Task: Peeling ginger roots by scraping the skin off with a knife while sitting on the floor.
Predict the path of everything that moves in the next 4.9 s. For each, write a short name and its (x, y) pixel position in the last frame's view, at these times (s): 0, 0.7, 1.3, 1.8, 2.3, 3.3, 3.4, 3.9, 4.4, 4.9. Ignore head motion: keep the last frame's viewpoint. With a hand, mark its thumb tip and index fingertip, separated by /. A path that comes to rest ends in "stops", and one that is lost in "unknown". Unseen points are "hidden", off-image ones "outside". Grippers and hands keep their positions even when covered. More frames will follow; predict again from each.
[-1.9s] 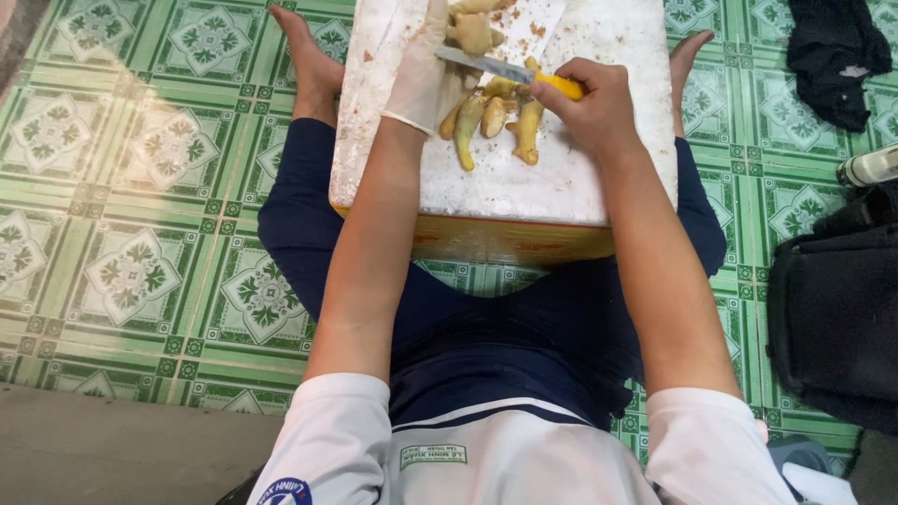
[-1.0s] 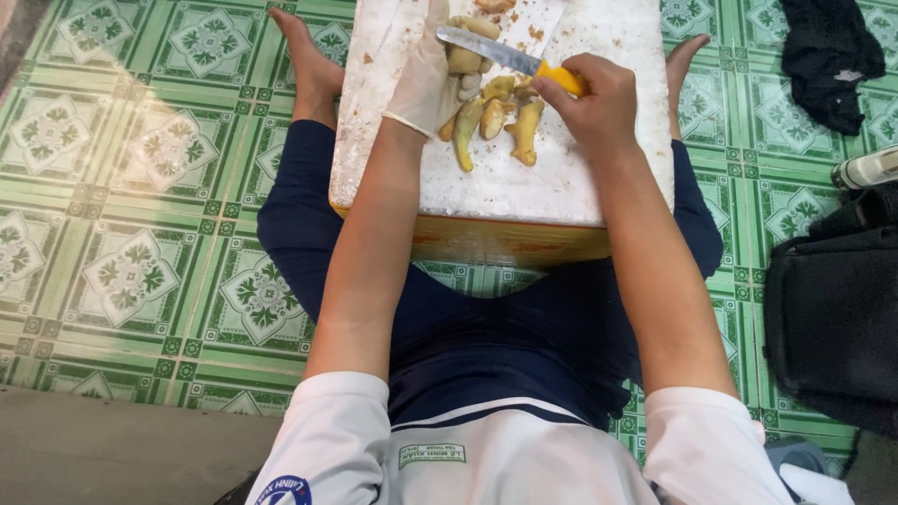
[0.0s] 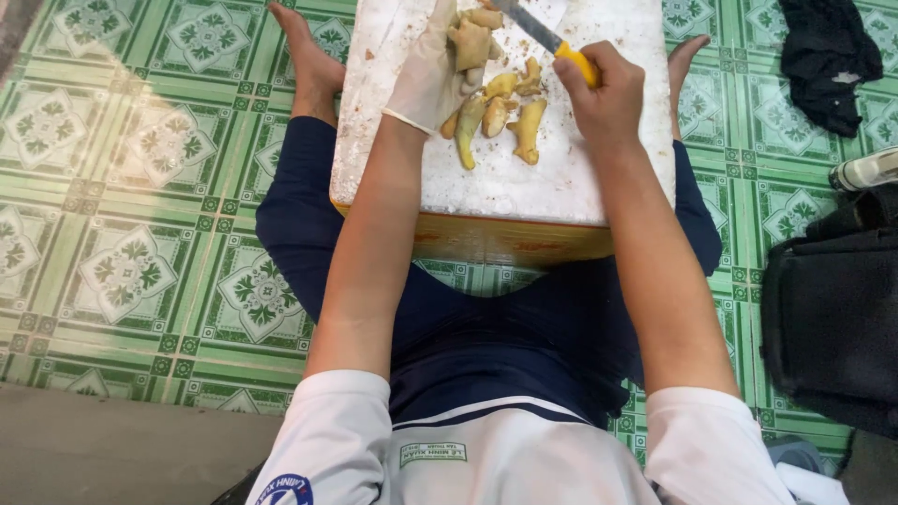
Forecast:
knife with yellow handle: (546, 38) (508, 77) (506, 78) (507, 74) (493, 86) (486, 91) (486, 91) (528, 51) (487, 96) (486, 94)
large knobby ginger root: (473, 39) (475, 42) (476, 45) (481, 41) (480, 49) (474, 53) (474, 53) (472, 59) (478, 55) (481, 56)
left hand: outside/(489, 22) (450, 3)/(485, 42) (466, 43)/outside (469, 45)/outside (456, 10)/(485, 42) (459, 16)/(489, 50) (455, 17)/(483, 44) (458, 18)/(481, 51) (465, 19)/(491, 46) (461, 10)/(490, 48)
right hand: (558, 61)/(574, 64) (521, 93)/(555, 74) (515, 96)/(552, 84) (528, 86)/(553, 98) (510, 98)/(546, 87) (500, 103)/(539, 100) (499, 103)/(540, 97) (542, 72)/(558, 79) (503, 102)/(539, 98) (504, 105)/(540, 96)

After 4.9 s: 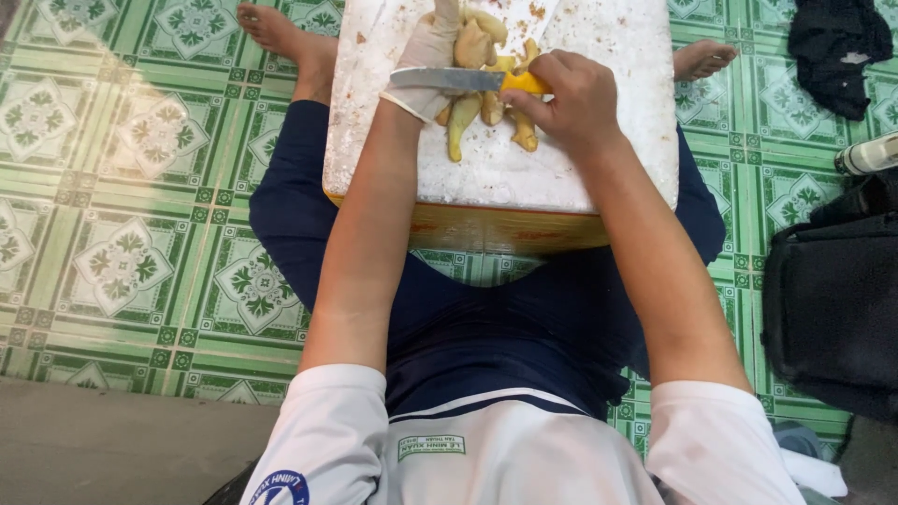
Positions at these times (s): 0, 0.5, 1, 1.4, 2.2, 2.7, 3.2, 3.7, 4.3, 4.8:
knife with yellow handle: (481, 80) (484, 78) (485, 79) (485, 81) (501, 64) (486, 79) (530, 41) (495, 81) (498, 73) (497, 74)
left hand: outside/(484, 31) outside/(485, 22) (473, 6)/(494, 29) (479, 13)/(490, 34) (470, 11)/(486, 43) (467, 8)/(483, 36) (474, 21)/(490, 43) (467, 18)/(481, 44) (479, 25)/(485, 55) (471, 19)/(487, 43)
right hand: (500, 92)/(537, 81) (501, 89)/(542, 84) (498, 88)/(545, 79) (499, 91)/(548, 86) (511, 83)/(555, 92) (499, 90)/(545, 94) (542, 64)/(579, 84) (508, 93)/(552, 97) stops

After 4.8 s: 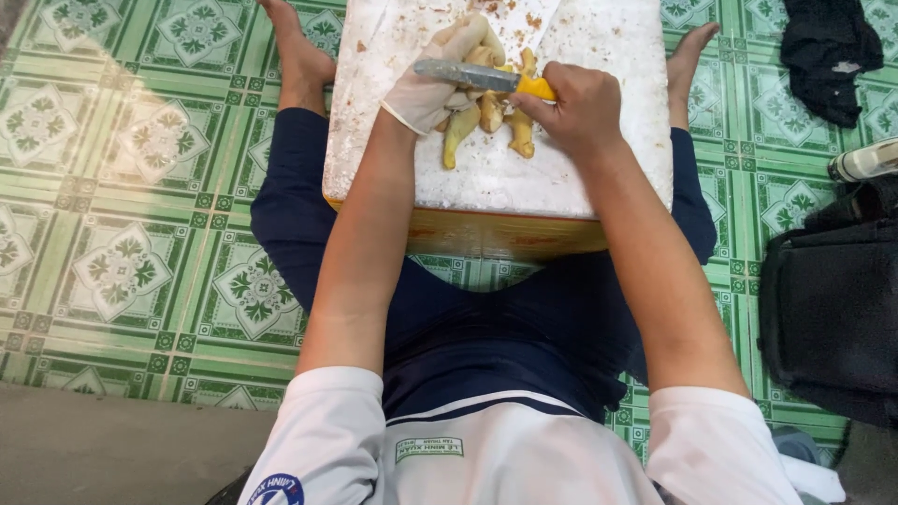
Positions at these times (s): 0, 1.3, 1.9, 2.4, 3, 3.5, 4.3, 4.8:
knife with yellow handle: (498, 80) (490, 84) (485, 91) (531, 53) (486, 102) (491, 97) (486, 97) (519, 51)
large knobby ginger root: (481, 58) (494, 62) (497, 69) (486, 75) (482, 71) (489, 70) (498, 73) (492, 89)
left hand: (473, 27)/(489, 50) (481, 44)/(491, 28) (495, 47)/(502, 57) (477, 37)/(492, 48) (483, 31)/(497, 65) (487, 40)/(499, 55) (492, 45)/(502, 34) (503, 55)/(514, 70)
right hand: (509, 94)/(554, 99) (501, 95)/(549, 101) (493, 101)/(544, 105) (542, 76)/(571, 94) (495, 107)/(541, 113) (498, 106)/(541, 108) (496, 105)/(541, 107) (533, 66)/(557, 91)

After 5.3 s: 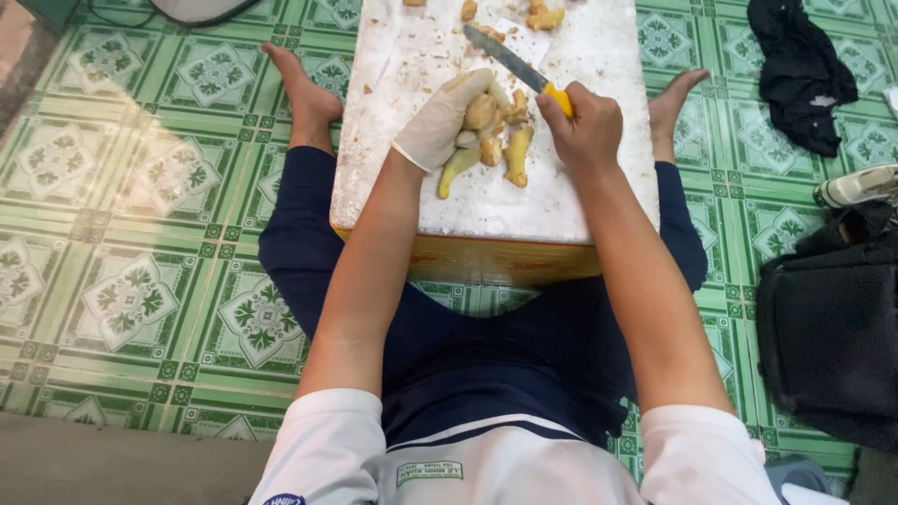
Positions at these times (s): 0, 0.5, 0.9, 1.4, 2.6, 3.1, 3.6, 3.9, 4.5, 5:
knife with yellow handle: (529, 76) (494, 122) (493, 121) (492, 111) (484, 118) (511, 91) (484, 121) (527, 77) (480, 122) (561, 62)
left hand: (482, 73)/(495, 102) (476, 70)/(483, 92) (476, 78)/(489, 87) (475, 79)/(493, 74) (475, 70)/(488, 86) (472, 74)/(493, 90) (481, 72)/(491, 91) (485, 76)/(494, 98) (486, 77)/(492, 94) (483, 77)/(488, 109)
right hand: (539, 94)/(567, 121) (506, 130)/(541, 137) (502, 134)/(542, 141) (501, 122)/(542, 130) (492, 129)/(535, 132) (525, 110)/(556, 123) (492, 128)/(535, 130) (538, 95)/(568, 120) (490, 132)/(529, 135) (563, 75)/(573, 112)

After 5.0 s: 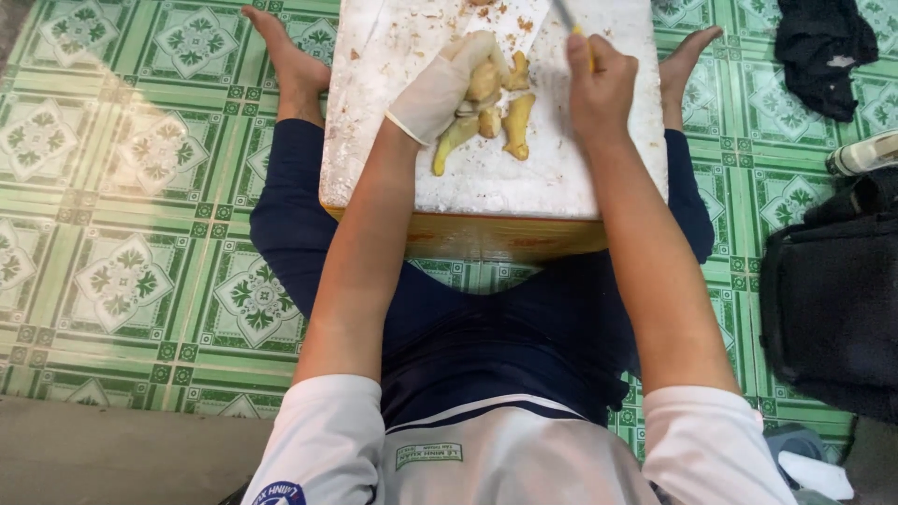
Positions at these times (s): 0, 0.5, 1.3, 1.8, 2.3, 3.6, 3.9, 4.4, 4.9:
knife with yellow handle: (571, 25) (539, 37) (527, 44) (508, 76) (504, 72) (510, 63) (513, 62) (523, 53) (532, 42)
large knobby ginger root: (484, 79) (483, 40) (486, 37) (485, 30) (482, 36) (477, 36) (474, 37) (483, 40) (487, 29)
left hand: (487, 41)/(492, 77) (468, 27)/(488, 11) (492, 65)/(491, 5) (498, 84)/(508, 45) (505, 91)/(506, 53) (488, 85)/(503, 17) (483, 63)/(490, 24) (487, 45)/(499, 45) (486, 48)/(491, 19)
right hand: (573, 39)/(583, 81) (550, 54)/(568, 90) (538, 62)/(552, 84) (524, 87)/(555, 102) (517, 86)/(555, 98) (518, 82)/(553, 100) (521, 82)/(557, 101) (539, 70)/(559, 99) (553, 65)/(561, 99)

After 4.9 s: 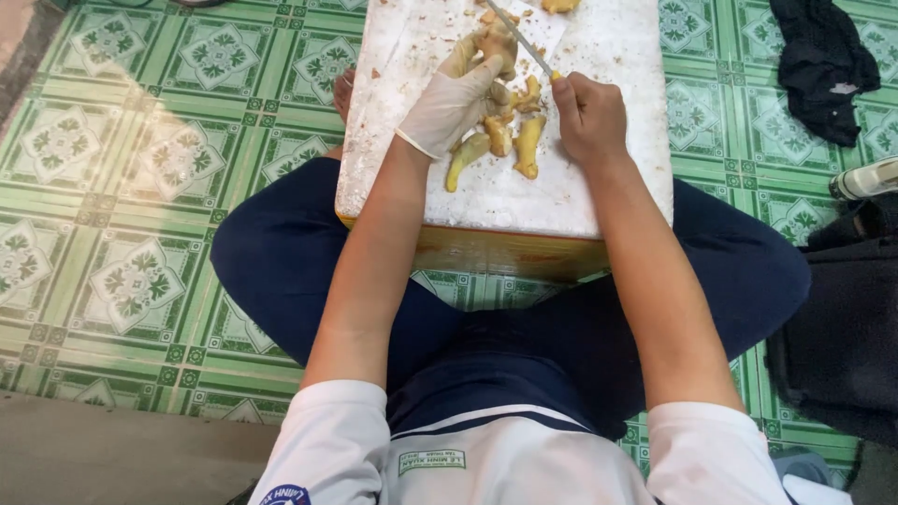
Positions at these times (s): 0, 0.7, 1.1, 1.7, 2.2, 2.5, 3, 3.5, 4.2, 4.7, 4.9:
knife with yellow handle: (537, 59) (531, 60) (528, 67) (532, 63) (560, 72) (544, 68) (540, 81) (595, 96) (674, 86) (646, 86) (712, 12)
large knobby ginger root: (494, 46) (492, 47) (476, 51) (466, 38) (491, 63) (502, 68) (488, 54) (424, 93) (371, 60) (390, 72) (437, 8)
white foam box with yellow sides: (508, 125) (508, 125) (508, 125) (508, 125) (508, 125) (508, 125) (508, 125) (508, 125) (509, 113) (519, 112) (531, 94)
left hand: (493, 64)/(498, 37) (487, 64)/(492, 30) (481, 62)/(484, 50) (471, 49)/(477, 32) (501, 74)/(502, 58) (510, 94)/(506, 45) (499, 87)/(499, 57) (435, 99)/(412, 102) (379, 70)/(376, 59) (397, 78)/(391, 81) (444, 16)/outside
right hand: (558, 81)/(565, 114) (548, 83)/(556, 95) (540, 92)/(556, 107) (548, 83)/(552, 97) (585, 95)/(600, 84) (567, 100)/(575, 83) (560, 101)/(579, 96) (617, 132)/(617, 113) (667, 114)/(673, 117) (654, 125)/(647, 122) (706, 43)/(693, 35)

